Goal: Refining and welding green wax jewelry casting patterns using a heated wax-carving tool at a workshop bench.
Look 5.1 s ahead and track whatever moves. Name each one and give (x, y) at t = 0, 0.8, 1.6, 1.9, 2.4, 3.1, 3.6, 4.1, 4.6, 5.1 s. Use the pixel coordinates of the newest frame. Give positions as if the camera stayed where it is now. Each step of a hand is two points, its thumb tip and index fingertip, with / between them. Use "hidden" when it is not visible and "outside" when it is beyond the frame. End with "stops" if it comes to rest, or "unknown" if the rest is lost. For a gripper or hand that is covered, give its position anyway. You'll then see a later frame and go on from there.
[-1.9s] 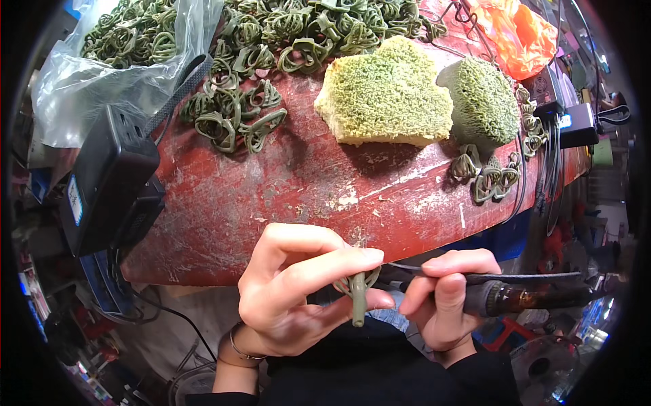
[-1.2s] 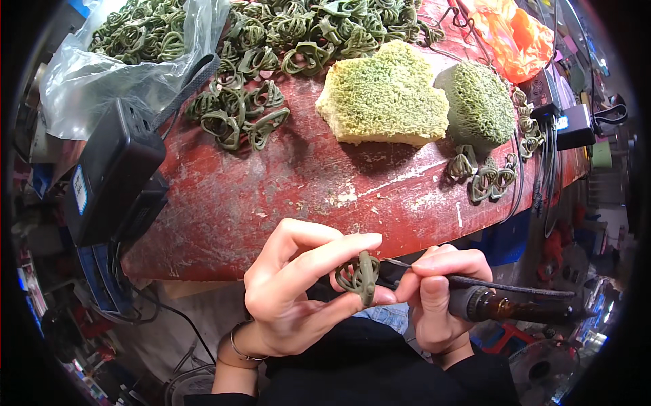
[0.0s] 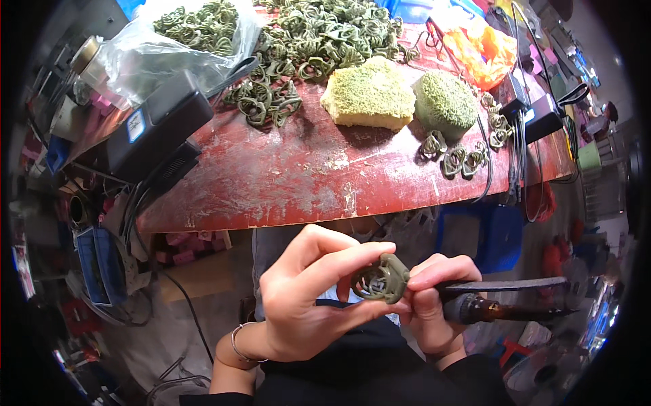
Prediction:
green wax ring pattern: (382, 280) (360, 255) (285, 148) (297, 179) (305, 180) (305, 185) (300, 185) (291, 182) (288, 192) (286, 187)
green wax ring pattern: (285, 109) (285, 109) (291, 112) (325, 140) (338, 154) (343, 157) (339, 157) (324, 160) (318, 165) (316, 159)
slim carving knife with wrapped handle: (486, 285) (458, 225) (429, 174) (425, 175) (427, 173) (439, 176) (430, 198) (438, 210) stops
heated wax-welding pen: (468, 308) (462, 241) (436, 184) (430, 183) (427, 186) (443, 189) (416, 183) (426, 177) (432, 183) (430, 192)
left hand: (391, 295)/(393, 241) (382, 274)/(342, 189) (293, 135)/(287, 109) (342, 172)/(322, 139) (344, 174)/(331, 167) (343, 183)/(335, 163) (339, 184)/(319, 147) (339, 184)/(320, 143) (321, 187)/(310, 147) (324, 182)/(302, 146)
right hand: (418, 295)/(422, 279) (423, 224)/(426, 215) (402, 174)/(403, 175) (398, 178)/(395, 177) (389, 184)/(386, 179) (409, 181)/(418, 172) (388, 195)/(412, 170) (408, 182)/(426, 169) (402, 194)/(431, 182) (394, 209)/(424, 191)

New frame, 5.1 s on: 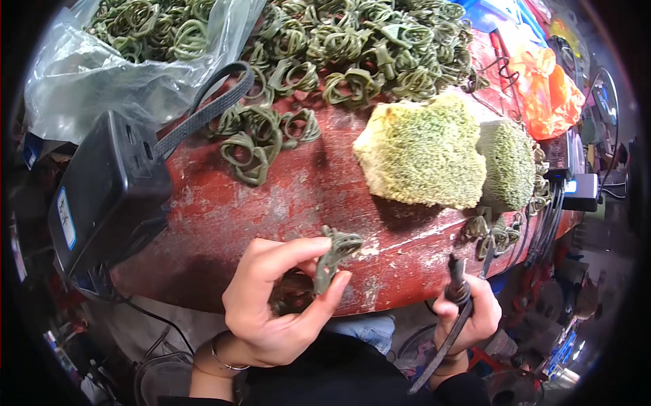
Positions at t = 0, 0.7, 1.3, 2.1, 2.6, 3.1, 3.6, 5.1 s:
green wax ring pattern: (292, 292) (294, 300) (295, 299) (291, 292) (301, 292) (305, 289) (306, 287) (310, 299)
green wax ring pattern: (336, 256) (337, 257) (337, 257) (333, 258) (341, 265) (343, 267) (345, 266) (355, 261)
slim carving knife with wrapped handle: (461, 320) (435, 322) (443, 324) (455, 325) (478, 319) (462, 310) (474, 308) (447, 330)
heated wax-welding pen: (458, 291) (420, 295) (430, 307) (444, 324) (460, 315) (441, 305) (459, 293) (453, 286)
left hand: (341, 278)/(318, 238) (319, 276)/(320, 247) (324, 279)/(322, 247) (321, 275)/(313, 223) (345, 284)/(340, 239) (347, 281)/(343, 237) (345, 280)/(344, 237) (365, 288)/(345, 236)
right hand: (415, 305)/(451, 281) (386, 308)/(420, 285) unknown

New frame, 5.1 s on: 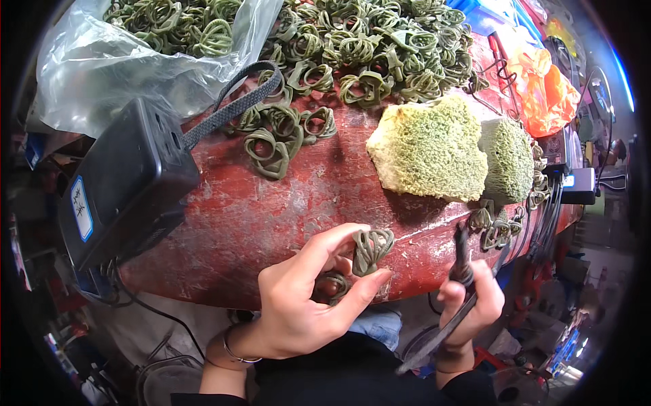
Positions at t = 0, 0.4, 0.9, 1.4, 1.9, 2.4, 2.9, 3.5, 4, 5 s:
green wax ring pattern: (371, 250) (361, 243) (355, 240) stops
slim carving knife with wrapped handle: (458, 317) (446, 312) (443, 312) stops
heated wax-welding pen: (462, 274) (428, 290) (425, 290) stops
left hand: (381, 276)/(362, 226) (376, 267)/(354, 219) (370, 262)/(345, 216) (362, 266)/(339, 218) (363, 267)/(340, 218) (366, 265)/(340, 217) (363, 265)/(336, 217) (372, 263)/(347, 216) (365, 265)/(339, 218) (371, 264)/(342, 217)
right hand: (437, 280)/(454, 265) (396, 303)/(425, 279) (392, 303)/(424, 279) stops

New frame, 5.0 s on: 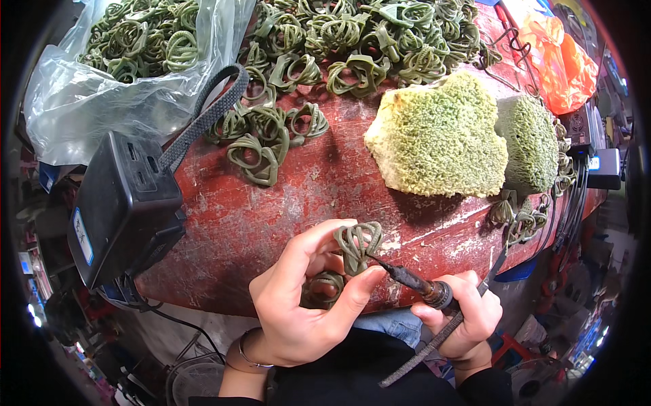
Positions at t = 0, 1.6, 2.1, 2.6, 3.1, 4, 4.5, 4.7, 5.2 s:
green wax ring pattern: (321, 289) (321, 288) (320, 289) (318, 292) (320, 294) (331, 336) (368, 364) (368, 369) (376, 368)
green wax ring pattern: (357, 246) (357, 245) (356, 245) (353, 244) (348, 246) (363, 291) (409, 326) (410, 332) (418, 336)
slim carving knife with wrapped handle: (456, 320) (456, 319) (462, 321) (462, 321) (461, 322) (497, 303) (502, 357) (501, 366) (496, 368)
heated wax-welding pen: (437, 294) (438, 292) (449, 297) (452, 294) (450, 295) (479, 286) (499, 362) (484, 369) (476, 376)
left hand: (377, 272)/(343, 221) (373, 270)/(341, 223) (357, 270)/(334, 219) (370, 270)/(332, 208) (371, 276)/(333, 214) (327, 280)/(381, 244) (390, 345)/(424, 271) (396, 356)/(429, 277) (401, 341)/(443, 290)
right hand: (403, 309)/(438, 281) (403, 307)/(438, 279) (409, 310)/(440, 282) (412, 306)/(441, 282) (411, 306)/(441, 283) (444, 298)/(439, 272) (424, 403)/(420, 353) outside/(411, 341) (431, 403)/(425, 331)

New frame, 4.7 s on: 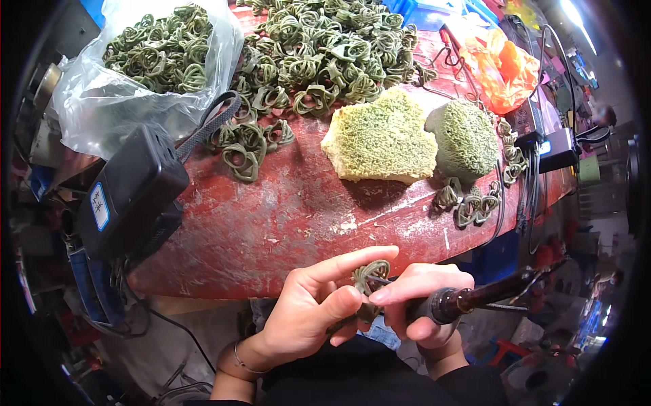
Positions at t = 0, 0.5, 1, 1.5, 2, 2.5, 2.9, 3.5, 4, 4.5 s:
green wax ring pattern: (341, 323) (349, 324) (343, 321) (335, 312) (325, 281) (288, 249) (289, 251) (296, 252) stops
green wax ring pattern: (371, 284) (381, 291) (372, 287) (363, 279) (360, 267) (318, 232) (314, 233) (329, 233) stops
slim carving knife with wrapped handle: (463, 301) (463, 311) (473, 313) (469, 304) (456, 296) (450, 280) (474, 261) (428, 297) stops
heated wax-welding pen: (446, 306) (445, 322) (476, 303) (459, 293) (440, 273) (449, 237) (477, 224) (408, 273) stops
left hand: (358, 292)/(384, 245) (361, 282)/(399, 256) (351, 273)/(383, 253) (345, 270)/(372, 243) (370, 294)/(357, 234) (317, 244)/(310, 198) (332, 263)/(302, 201) (341, 256)/(306, 209) (337, 255)/(303, 211) (336, 253)/(303, 211)
right hand: (422, 343)/(375, 294) (405, 348)/(388, 289) (434, 327)/(416, 278) (430, 317)/(410, 273) (428, 295)/(403, 252) (429, 244)/(445, 235) (463, 231)/(479, 226) (378, 291)/(404, 269) stops

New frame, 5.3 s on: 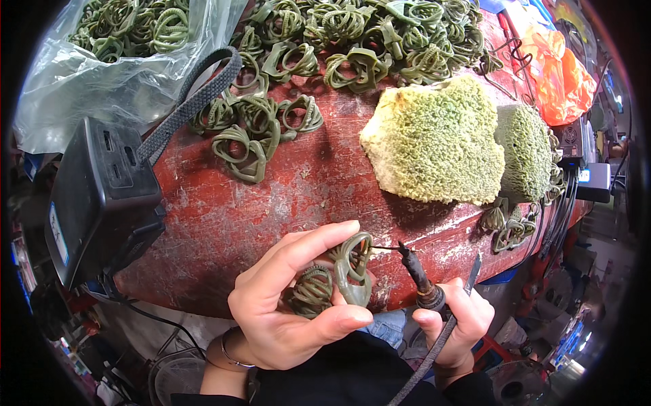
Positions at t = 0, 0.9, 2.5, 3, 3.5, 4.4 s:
slim carving knife with wrapped handle: (448, 329) (449, 329) hidden (449, 331) (447, 331) (480, 321)
heated wax-welding pen: (430, 297) (432, 300) hidden (433, 300) (431, 299) (488, 270)

